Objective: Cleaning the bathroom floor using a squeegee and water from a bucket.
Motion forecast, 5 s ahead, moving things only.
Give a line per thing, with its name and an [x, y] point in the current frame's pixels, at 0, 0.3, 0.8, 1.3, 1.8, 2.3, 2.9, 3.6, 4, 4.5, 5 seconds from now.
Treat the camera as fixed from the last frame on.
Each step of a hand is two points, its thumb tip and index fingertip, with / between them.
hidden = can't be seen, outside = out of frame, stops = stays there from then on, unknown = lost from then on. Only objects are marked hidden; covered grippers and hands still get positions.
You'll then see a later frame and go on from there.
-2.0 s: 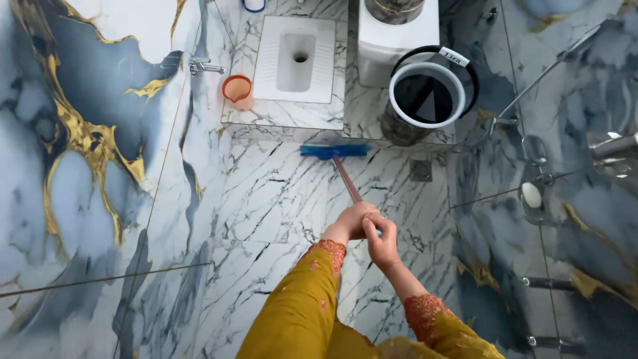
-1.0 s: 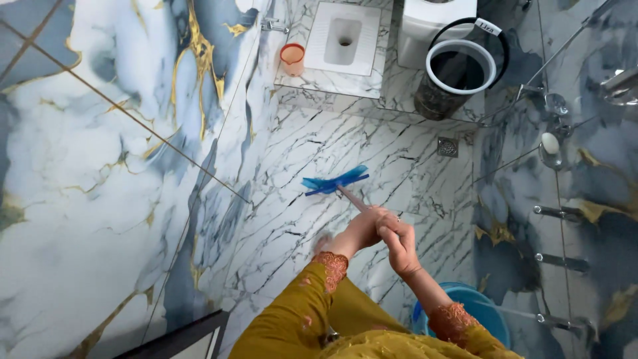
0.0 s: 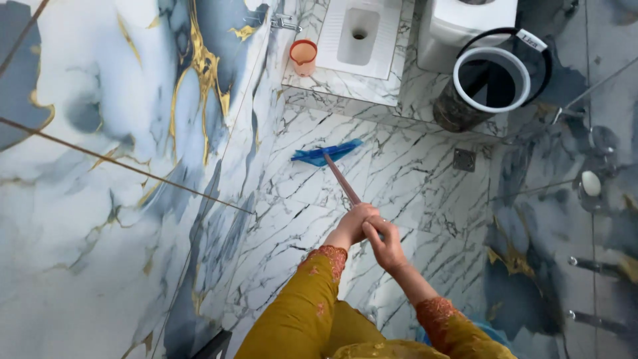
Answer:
blue squeegee with long reddish handle: [340, 178] [357, 169] [370, 160] [322, 89] [333, 74] [298, 71] [198, 85] [239, 114] [205, 193] [217, 177] [225, 256]
blue cloth: [326, 154] [340, 143] [346, 143] [297, 75] [303, 66] [269, 60] [160, 90] [192, 169] [168, 239] [199, 260] [216, 332]
left hand: [378, 224]/[376, 224] [400, 211]/[399, 212] [422, 189]/[423, 187] [377, 110]/[373, 112] [385, 80]/[385, 81] [348, 73]/[345, 74] [260, 70]/[246, 66] [259, 144]/[257, 154] [272, 189]/[274, 197] [253, 225]/[260, 229] [287, 255]/[292, 258]
right hand: [368, 226]/[367, 232] [394, 207]/[392, 213] [421, 180]/[417, 189] [370, 100]/[370, 109] [384, 59]/[384, 72] [338, 63]/[342, 74] [256, 60]/[247, 54] [276, 58]/[254, 72] [230, 133]/[215, 149] [228, 101]/[214, 124] [219, 190]/[208, 209]

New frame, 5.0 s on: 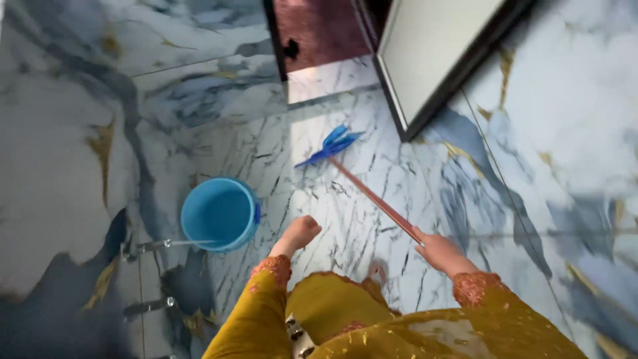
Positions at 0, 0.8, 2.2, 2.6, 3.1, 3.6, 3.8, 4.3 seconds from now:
blue squeegee with long reddish handle: [371, 195] [373, 194] [315, 128] [312, 119] [300, 125] stops
blue cloth: [337, 142] [324, 154] [295, 125] [288, 113] [280, 135] [282, 136] stops
left hand: [320, 227]/[316, 227] [316, 224]/[311, 223] [357, 131]/[347, 137] [354, 122]/[344, 129] [338, 105]/[335, 108] [336, 100]/[334, 99] [338, 96]/[336, 94] [347, 109]/[343, 102]
right hand: [418, 247]/[415, 224] [426, 258]/[424, 235] [339, 35]/outside [330, 50]/[331, 26] [291, 4]/outside outside [282, 31]/[290, 7] [299, 87]/[307, 65]

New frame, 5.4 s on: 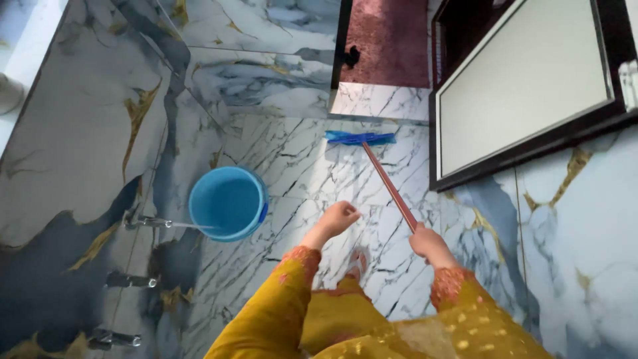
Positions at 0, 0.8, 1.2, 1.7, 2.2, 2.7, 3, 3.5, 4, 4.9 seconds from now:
blue squeegee with long reddish handle: [387, 183] [426, 247] [431, 271] [435, 187] [421, 247] [406, 247] [352, 201] [355, 214] [413, 275] [377, 302]
blue cloth: [359, 138] [388, 179] [404, 200] [408, 142] [373, 186] [338, 199] [287, 181] [283, 199] [336, 251] [318, 285]
left hand: [359, 214]/[353, 211] [384, 233]/[378, 229] [374, 258]/[369, 254] [369, 254]/[360, 250] [385, 258]/[376, 252] [338, 274]/[331, 272] [330, 287]/[322, 285] [333, 295]/[324, 293] [355, 343]/[346, 338] outside
right hand: [414, 235]/[418, 227] [455, 324]/[461, 324] [455, 351]/[457, 349] [462, 243]/[464, 244] [463, 309]/[460, 305] [468, 298]/[466, 294] [413, 227]/[413, 224] [416, 232]/[417, 230] [491, 318]/[489, 310] [450, 344]/[449, 338]

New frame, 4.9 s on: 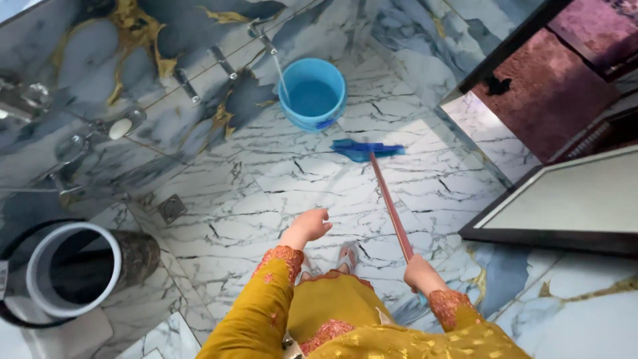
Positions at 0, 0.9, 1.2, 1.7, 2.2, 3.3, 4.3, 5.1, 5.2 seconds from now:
blue squeegee with long reddish handle: [389, 202] [302, 208] [229, 187] [244, 235] [163, 224] [255, 193] [238, 245] [289, 208] [315, 209]
blue cloth: [363, 151] [250, 180] [186, 161] [180, 205] [113, 204] [209, 164] [170, 253] [224, 185] [257, 176]
left hand: [330, 226]/[325, 220] [278, 248]/[274, 240] [201, 288]/[197, 282] [202, 264]/[200, 259] [177, 293]/[175, 288] [232, 255]/[230, 251] [272, 257]/[267, 255] [241, 241]/[239, 238] [247, 237]/[245, 232]
right hand: [411, 273]/[413, 272] [351, 249]/[355, 243] [267, 226]/[261, 206] [296, 277]/[283, 256] [200, 252]/[195, 238] [299, 233]/[290, 216] [307, 246]/[282, 240] [343, 244]/[336, 226] [361, 251]/[359, 233]

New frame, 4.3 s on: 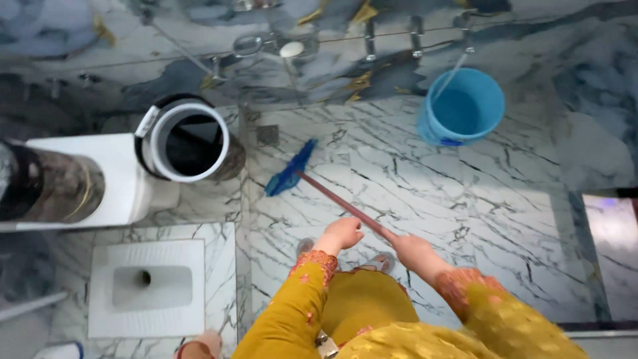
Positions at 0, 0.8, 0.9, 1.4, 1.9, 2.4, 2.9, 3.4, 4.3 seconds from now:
blue squeegee with long reddish handle: [342, 203] [402, 203] [423, 220] [510, 273] [582, 162] [601, 194] [531, 314] [439, 274] outside
blue cloth: [289, 172] [359, 144] [391, 156] [525, 221] [593, 109] [609, 124] [578, 264] [494, 216] [481, 314]
left hand: [363, 234]/[358, 228] [346, 202]/[343, 197] [353, 202]/[351, 196] [377, 203]/[375, 198] [458, 197]/[452, 191] [458, 193]/[454, 186] [446, 205]/[446, 200] [414, 249]/[417, 243] [375, 291]/[378, 283]
right hand: [400, 248]/[381, 227] [433, 270]/[436, 250] [445, 289]/[453, 271] [484, 308]/[489, 303] [573, 217]/[575, 204] [603, 262]/[609, 243] [482, 344]/[506, 345] [381, 317]/[408, 312] outside

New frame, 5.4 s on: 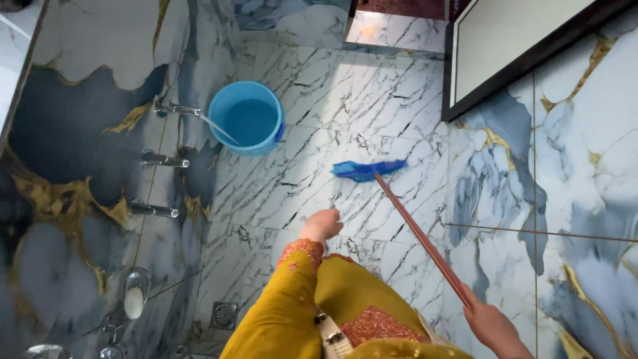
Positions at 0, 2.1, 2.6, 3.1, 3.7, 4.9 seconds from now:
blue squeegee with long reddish handle: [419, 233] hidden hidden hidden [280, 26] outside
blue cloth: [364, 172] [330, 155] [341, 132] [342, 124] [171, 27] outside
left hand: [341, 226]/[336, 220] [322, 164]/[315, 160] [335, 142]/[333, 141] [337, 94]/[331, 93] outside outside

